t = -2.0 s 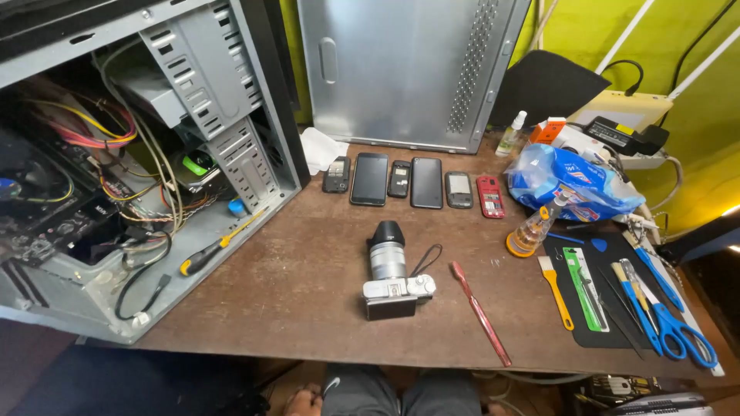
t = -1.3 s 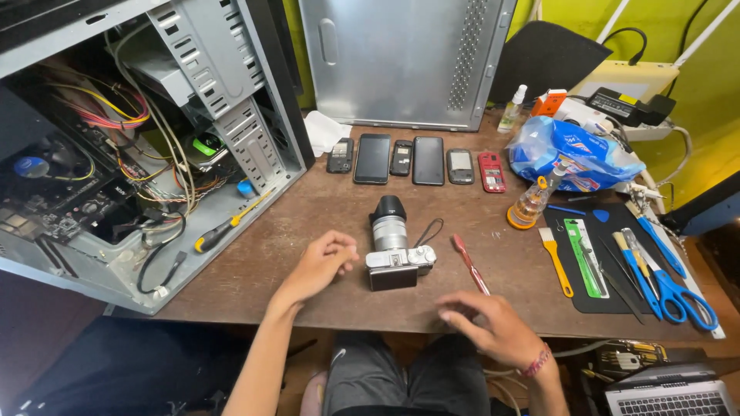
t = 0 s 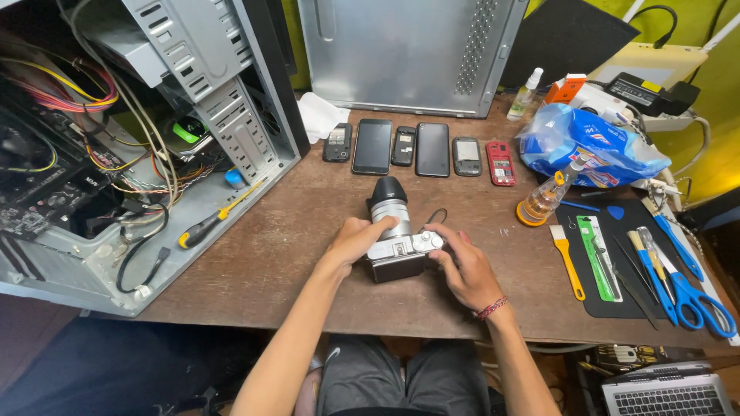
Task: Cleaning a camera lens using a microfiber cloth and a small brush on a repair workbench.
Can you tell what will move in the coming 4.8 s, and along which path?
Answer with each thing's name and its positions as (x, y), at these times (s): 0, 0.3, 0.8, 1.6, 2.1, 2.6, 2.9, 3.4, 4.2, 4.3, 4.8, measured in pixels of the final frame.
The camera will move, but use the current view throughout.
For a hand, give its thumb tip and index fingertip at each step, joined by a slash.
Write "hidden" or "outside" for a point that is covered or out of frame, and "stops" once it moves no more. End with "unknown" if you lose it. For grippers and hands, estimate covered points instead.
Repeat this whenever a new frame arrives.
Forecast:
silver mirrorless camera: (398, 243) (400, 222) (405, 215) (405, 219) (403, 222) (404, 218) (406, 219) (406, 221) (413, 217) (416, 219) (419, 226)
black petal lens hood: (387, 191) (382, 170) (381, 176) (384, 172) (382, 172) (384, 172) (385, 172) (386, 173) (379, 174) (383, 175) (385, 190)
left hand: (403, 224)/(387, 236) (405, 198)/(393, 211) (402, 186)/(394, 208) (402, 193)/(392, 212) (406, 199)/(388, 216) (401, 199)/(372, 206) (401, 202)/(374, 207) (369, 188)/(359, 187) (370, 182)/(370, 177) (374, 181)/(368, 164) (403, 207)/(403, 159)
right hand: (432, 253)/(429, 228) (437, 228)/(432, 204) (445, 200)/(435, 183) (443, 213)/(437, 194) (440, 218)/(433, 198) (438, 218)/(432, 197) (440, 220)/(433, 199) (412, 237)/(442, 192) (394, 248)/(436, 192) (404, 247)/(438, 189) (423, 263)/(428, 190)

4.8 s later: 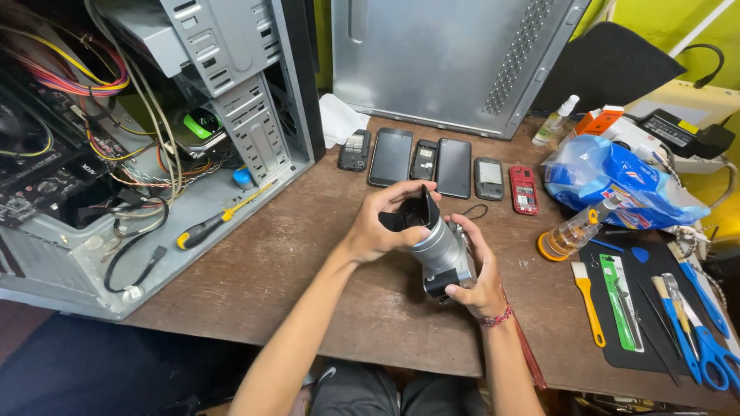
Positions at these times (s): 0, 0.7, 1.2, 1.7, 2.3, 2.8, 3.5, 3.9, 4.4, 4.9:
silver mirrorless camera: (445, 257) (448, 260) (447, 257) (447, 255) (457, 256) (460, 256) (463, 265) (463, 274) stops
black petal lens hood: (412, 214) (423, 219) (422, 217) (422, 215) (431, 208) (433, 210) (433, 217) (430, 226) (432, 225) (433, 221)
round black lens cap: hidden hidden hidden (421, 213) (385, 202) (380, 234) (385, 238) stops
left hand: (431, 235)/(434, 182) (428, 218)/(412, 215) (426, 219)/(412, 212) (425, 214)/(408, 198) (386, 201)/(369, 187) (377, 241)/(375, 224) (408, 231)/(414, 174) (447, 265)/(458, 191) (453, 258)/(460, 205) (458, 248)/(458, 201)
right hand: (444, 296)/(452, 215) (443, 299)/(458, 217) (437, 297)/(463, 219) (439, 294)/(465, 220) (454, 288)/(473, 217) (461, 288)/(470, 218) (473, 292)/(462, 216) (472, 298)/(452, 218) (473, 298)/(456, 217) (469, 297)/(460, 218)

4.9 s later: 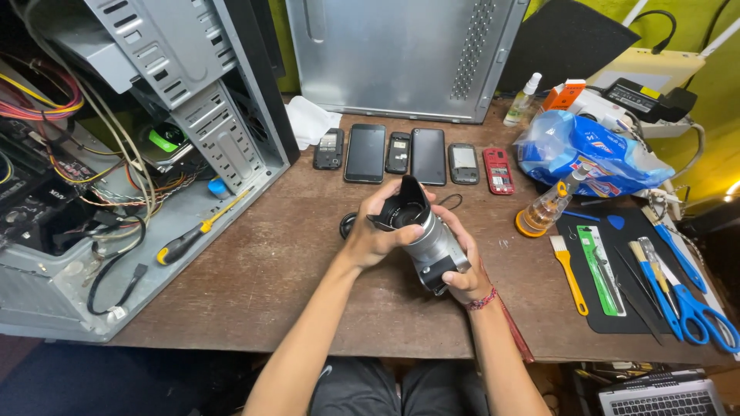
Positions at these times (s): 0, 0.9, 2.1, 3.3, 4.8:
silver mirrorless camera: (436, 254) (432, 244) (429, 240) (426, 236) (428, 233)
black petal lens hood: (401, 207) (399, 191) (394, 189) (306, 215) (305, 219)
left hand: (427, 231)/(425, 185) (419, 200)/(398, 190) (429, 191)/(406, 186) (335, 225)/(295, 205) (427, 247)/(403, 205)
right hand: (445, 278)/(432, 202) (427, 273)/(444, 199) (420, 268)/(445, 199) (419, 263)/(446, 197) (445, 265)/(435, 183)

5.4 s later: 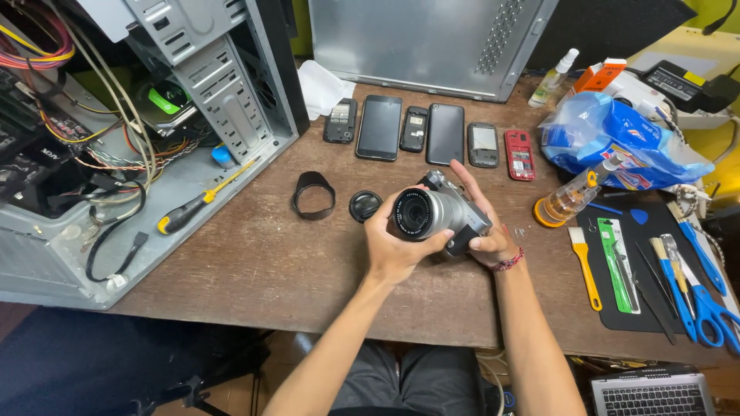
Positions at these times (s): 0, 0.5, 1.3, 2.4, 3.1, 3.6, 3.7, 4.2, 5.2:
silver mirrorless camera: (447, 216) (447, 208) (443, 197) (436, 203) (443, 197) stops
white cleaning cloth: (321, 88) (321, 88) (321, 88) (321, 88) (321, 88) (321, 88) (321, 88) (320, 86) (413, 197)
left hand: (452, 234)/(422, 188) (439, 219)/(416, 190) (428, 196)/(408, 202) (422, 204)/(401, 208) (397, 242)/(401, 231) (393, 246)/(402, 238) (392, 245)/(401, 236) (392, 241)/(400, 235) (369, 224)/(376, 217)
right hand: (471, 247)/(452, 159) (448, 249)/(462, 162) (423, 235)/(480, 168) (417, 241)/(474, 171) (393, 190)/(411, 141) (342, 120)/(341, 91) (341, 118)/(337, 88) (339, 111)/(336, 87) (440, 181)/(449, 173)

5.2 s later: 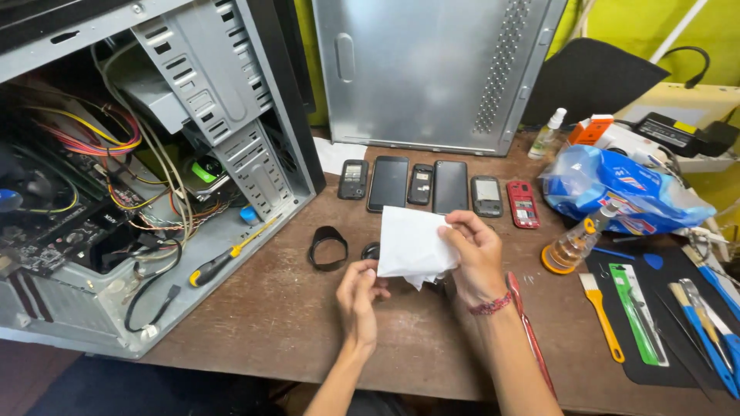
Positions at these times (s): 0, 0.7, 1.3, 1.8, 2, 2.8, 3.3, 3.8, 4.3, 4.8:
white cleaning cloth: (415, 245) (458, 291) (472, 288) (467, 301) (467, 299) (467, 310) (467, 312) (455, 336) (442, 310) (522, 308)
left hand: (375, 271)/(383, 265) (445, 289)/(425, 259) (447, 287)/(444, 285) (439, 294)/(435, 290) (447, 296)/(438, 278) (430, 291)/(446, 292) (435, 281)/(445, 294) (451, 324)/(452, 291) (437, 309)/(437, 291) (499, 315)/(490, 291)
right hand: (440, 230)/(447, 222) (472, 280)/(472, 266) (495, 277)/(490, 262) (484, 290)/(489, 272) (485, 290)/(490, 271) (486, 310)/(487, 298) (493, 314)/(488, 309) (475, 333)/(468, 305) (449, 308)/(452, 292) (532, 308)/(543, 299)

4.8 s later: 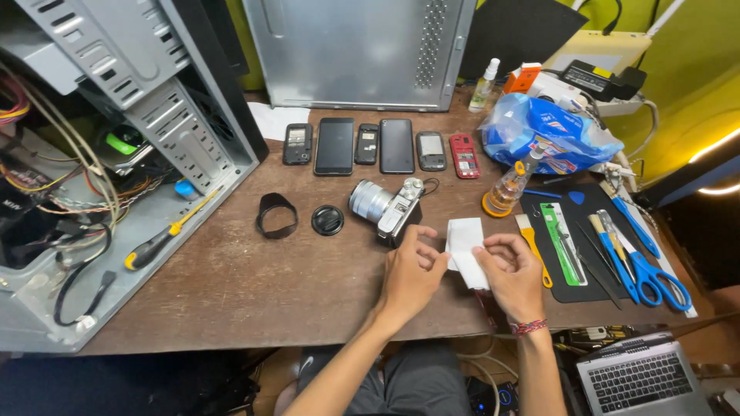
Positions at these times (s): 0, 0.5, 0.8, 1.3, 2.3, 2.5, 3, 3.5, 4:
white cleaning cloth: (467, 251) (502, 250) (501, 251) (516, 251) stops
small yellow-handled brush: (531, 243) (531, 243) (531, 243) (531, 243) (531, 243) (537, 240) (538, 242) (543, 232) (533, 232)
left hand: (445, 258)/(436, 238) (504, 270)/(504, 249) (503, 274)/(502, 249) (471, 287)/(478, 268) (464, 291)/(472, 278) stops
right hand: (476, 250)/(485, 240) (507, 262)/(506, 253) (506, 263)/(505, 256) (515, 275)/(515, 264) (545, 256)/(542, 249) (537, 258)/(541, 248) (541, 260)/(542, 249) (552, 256)/(547, 250) (542, 257)/(537, 251)

